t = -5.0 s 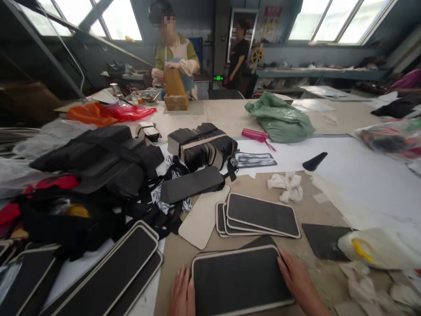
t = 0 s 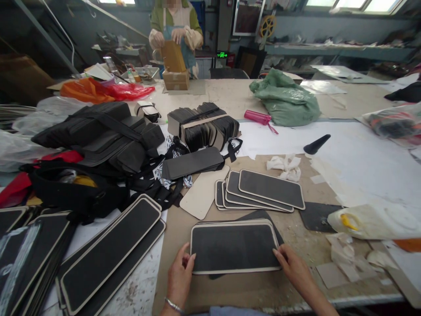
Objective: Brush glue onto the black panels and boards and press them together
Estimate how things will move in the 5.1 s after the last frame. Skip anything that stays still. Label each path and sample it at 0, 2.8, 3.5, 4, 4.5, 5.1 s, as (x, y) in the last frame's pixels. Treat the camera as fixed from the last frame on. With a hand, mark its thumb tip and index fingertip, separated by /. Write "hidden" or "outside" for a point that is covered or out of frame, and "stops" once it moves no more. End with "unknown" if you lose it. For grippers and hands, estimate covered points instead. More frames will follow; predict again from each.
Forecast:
left hand: (194, 253)/(189, 245) (193, 251)/(193, 242) (224, 258)/(231, 239) (224, 257)/(229, 236) (227, 261)/(229, 237) unknown
right hand: (274, 249)/(280, 260) (269, 245)/(276, 255) (274, 248)/(280, 259) (274, 250)/(280, 259) (274, 246)/(283, 258) (242, 238)/(239, 221)

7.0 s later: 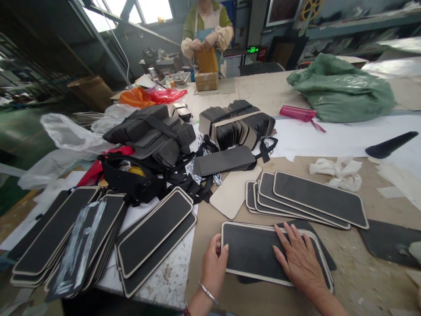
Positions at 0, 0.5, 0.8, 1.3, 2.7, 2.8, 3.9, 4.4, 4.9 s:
black glued panel: (271, 255) (270, 255) (271, 255) (268, 255) (303, 260) (299, 261) (277, 271) (279, 270) (282, 273)
beige rounded board: (271, 255) (270, 256) (271, 256) (267, 256) (303, 260) (299, 262) (277, 272) (279, 271) (282, 273)
beige rounded board: hidden hidden hidden hidden (266, 273) (266, 273) (274, 237) stops
stack of beige boards: hidden hidden hidden hidden (274, 233) (274, 234) (279, 233) (278, 232) (284, 233)
left hand: (228, 244)/(225, 236) (235, 240)/(233, 242) (237, 242)/(232, 242) (237, 241)/(234, 241) (229, 226)/(239, 238) (231, 226)/(239, 239) (242, 252)/(240, 245) (242, 248)/(240, 243) (241, 248)/(240, 243)
right hand: (277, 246)/(276, 228) (251, 255)/(253, 231) (259, 255)/(259, 232) (289, 254)/(295, 232) (299, 266)/(273, 248) (299, 265)/(275, 250) (337, 297)/(329, 280) (343, 297)/(348, 309) (342, 287)/(351, 309)

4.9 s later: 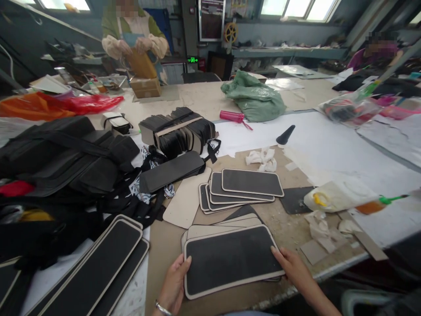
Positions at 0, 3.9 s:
left hand: (194, 256)/(195, 250) outside

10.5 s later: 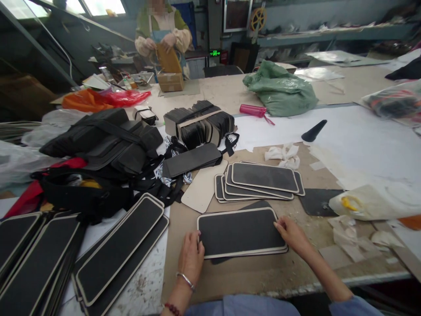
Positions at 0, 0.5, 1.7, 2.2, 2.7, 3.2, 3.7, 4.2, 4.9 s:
black glued panel: (241, 232) (239, 234) (241, 234) (240, 233) (240, 235) (243, 234) (247, 229) (301, 181) (262, 174)
beige rounded board: (241, 233) (240, 233) (238, 227) (237, 226) (238, 234) (242, 235) (247, 230) (301, 180) (263, 175)
stack of beige boards: hidden hidden hidden hidden hidden hidden (239, 251) (242, 234) (242, 234)
left hand: (198, 244)/(203, 235) (200, 245)/(217, 231) (231, 231)/(230, 210) (224, 225)/(222, 206) (200, 241)/(198, 228) (206, 229)/(210, 236) (203, 226)/(210, 224) (209, 226)/(209, 225) (202, 236)/(197, 232)
right hand: (275, 223)/(280, 229) (272, 222)/(277, 226) (250, 223)/(251, 203) (251, 222)/(252, 203) (276, 225)/(275, 214) (268, 231)/(271, 215) (244, 243)/(230, 229) (305, 164)/(303, 173) (279, 223)/(278, 220)

